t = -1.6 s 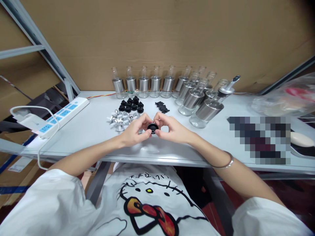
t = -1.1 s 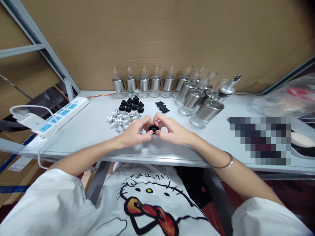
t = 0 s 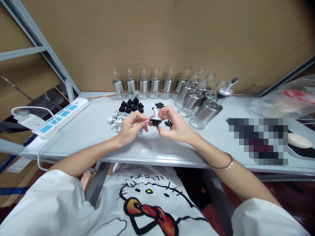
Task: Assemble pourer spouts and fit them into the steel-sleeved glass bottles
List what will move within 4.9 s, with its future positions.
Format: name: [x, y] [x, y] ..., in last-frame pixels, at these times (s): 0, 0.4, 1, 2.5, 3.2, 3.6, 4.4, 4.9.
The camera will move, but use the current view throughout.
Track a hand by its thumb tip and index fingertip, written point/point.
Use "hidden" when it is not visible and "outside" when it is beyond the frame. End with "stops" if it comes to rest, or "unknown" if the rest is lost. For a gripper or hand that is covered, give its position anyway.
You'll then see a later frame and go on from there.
black spout flip lever: hidden hidden hidden hidden [167, 113] [165, 103] [155, 112] [156, 112]
left hand: [150, 121]/[146, 122] [152, 126]/[151, 114] [153, 127]/[149, 116] [154, 132]/[159, 126] [155, 132]/[160, 126] [156, 134]/[157, 122] [157, 132]/[156, 122] [156, 131]/[156, 121]
right hand: [159, 128]/[161, 118] [156, 128]/[159, 118] [168, 113]/[164, 114] [171, 112]/[167, 111] [167, 115]/[165, 115] [167, 106]/[169, 108] [158, 116]/[159, 118] [159, 115]/[155, 112]

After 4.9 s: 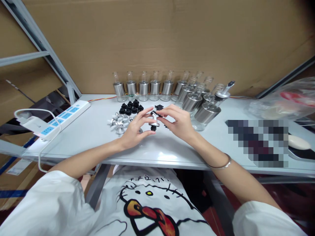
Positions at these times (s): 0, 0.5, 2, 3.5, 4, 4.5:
right hand: [158, 117]/[154, 114] [157, 120]/[157, 119] [156, 126]/[159, 128] [160, 117]/[160, 120] [158, 121]/[160, 121] [154, 134]/[159, 121]

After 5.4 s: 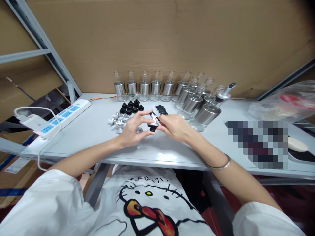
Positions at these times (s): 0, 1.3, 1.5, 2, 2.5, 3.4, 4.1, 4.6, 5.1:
left hand: [155, 135]/[154, 123] [154, 133]/[153, 122] [154, 134]/[154, 122] [154, 133]/[153, 122] [153, 132]/[155, 121] [153, 131]/[152, 121] [153, 132]/[155, 122] [155, 134]/[150, 125] [151, 131]/[147, 128]
right hand: [156, 128]/[160, 128] [155, 126]/[158, 126] [156, 126]/[160, 124] [156, 125]/[158, 127] [155, 125]/[161, 126] [154, 125]/[158, 124] [154, 129]/[159, 123] [155, 127]/[160, 128] [152, 133]/[152, 126]

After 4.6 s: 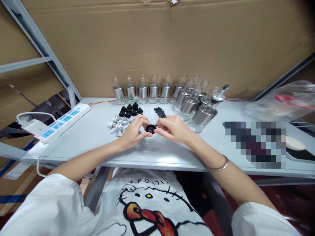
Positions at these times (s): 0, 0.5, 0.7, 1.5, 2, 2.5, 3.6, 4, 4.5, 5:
silver pourer spout with black stopper: [151, 128] [150, 130] [150, 129] [151, 126] [151, 125] [152, 126] [139, 114] [145, 108] [157, 117] [158, 120]
black spout flip lever: hidden hidden hidden [149, 118] [150, 116] [151, 118] [138, 105] [141, 96] [155, 102] [154, 104]
steel-sleeved glass bottle: [188, 107] [188, 107] [188, 107] [188, 107] [188, 107] [188, 107] [161, 133] [154, 141] stops
left hand: [153, 136]/[149, 127] [150, 134]/[146, 131] [151, 133]/[148, 128] [149, 131]/[153, 123] [151, 132]/[153, 123] [150, 133]/[156, 127] [140, 123]/[139, 111] [145, 120]/[147, 105] [147, 122]/[162, 114] [160, 149]/[163, 117]
right hand: [153, 130]/[159, 130] [151, 135]/[151, 129] [152, 134]/[150, 127] [152, 132]/[155, 128] [157, 123]/[158, 120] [178, 101]/[183, 89] [161, 134]/[157, 123] [153, 142]/[145, 135] [155, 142]/[146, 138] [155, 140]/[166, 116]

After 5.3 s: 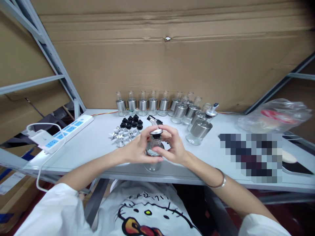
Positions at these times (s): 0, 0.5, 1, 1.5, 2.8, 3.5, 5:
silver pourer spout with black stopper: [157, 132] [158, 133] [157, 136] [159, 131] [156, 129] [182, 108] [190, 102]
black spout flip lever: [152, 118] [154, 119] [157, 124] [159, 119] [156, 119] [185, 98] [194, 96]
steel-sleeved glass bottle: [154, 153] [154, 155] [155, 157] [157, 157] [154, 156] [171, 129] [184, 118]
left hand: [161, 161]/[159, 128] [162, 160]/[161, 130] [160, 155]/[161, 135] [163, 170]/[154, 121] [164, 160]/[156, 124] [158, 143]/[156, 129] [157, 144]/[157, 133]
right hand: [153, 149]/[157, 127] [155, 150]/[160, 129] [156, 148]/[159, 134] [158, 146]/[163, 130] [157, 138]/[160, 130] [179, 114]/[186, 109] [186, 109]/[192, 103]

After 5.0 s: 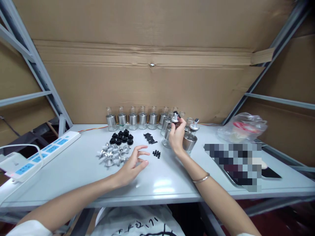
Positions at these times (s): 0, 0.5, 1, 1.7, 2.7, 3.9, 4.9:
bare silver spout top: hidden hidden hidden hidden [126, 148] [145, 151] [146, 158]
left hand: [147, 160]/[147, 149] [148, 163]/[148, 149] [149, 166]/[149, 152] [141, 159]/[147, 157] [129, 150]/[131, 144] [145, 165]/[148, 152] [148, 168]/[150, 160]
right hand: [173, 124]/[177, 118] [167, 128]/[182, 115] [155, 134]/[153, 129] [152, 141]/[146, 141] [148, 146]/[144, 145] [146, 145]/[148, 152] [152, 151]/[154, 152]

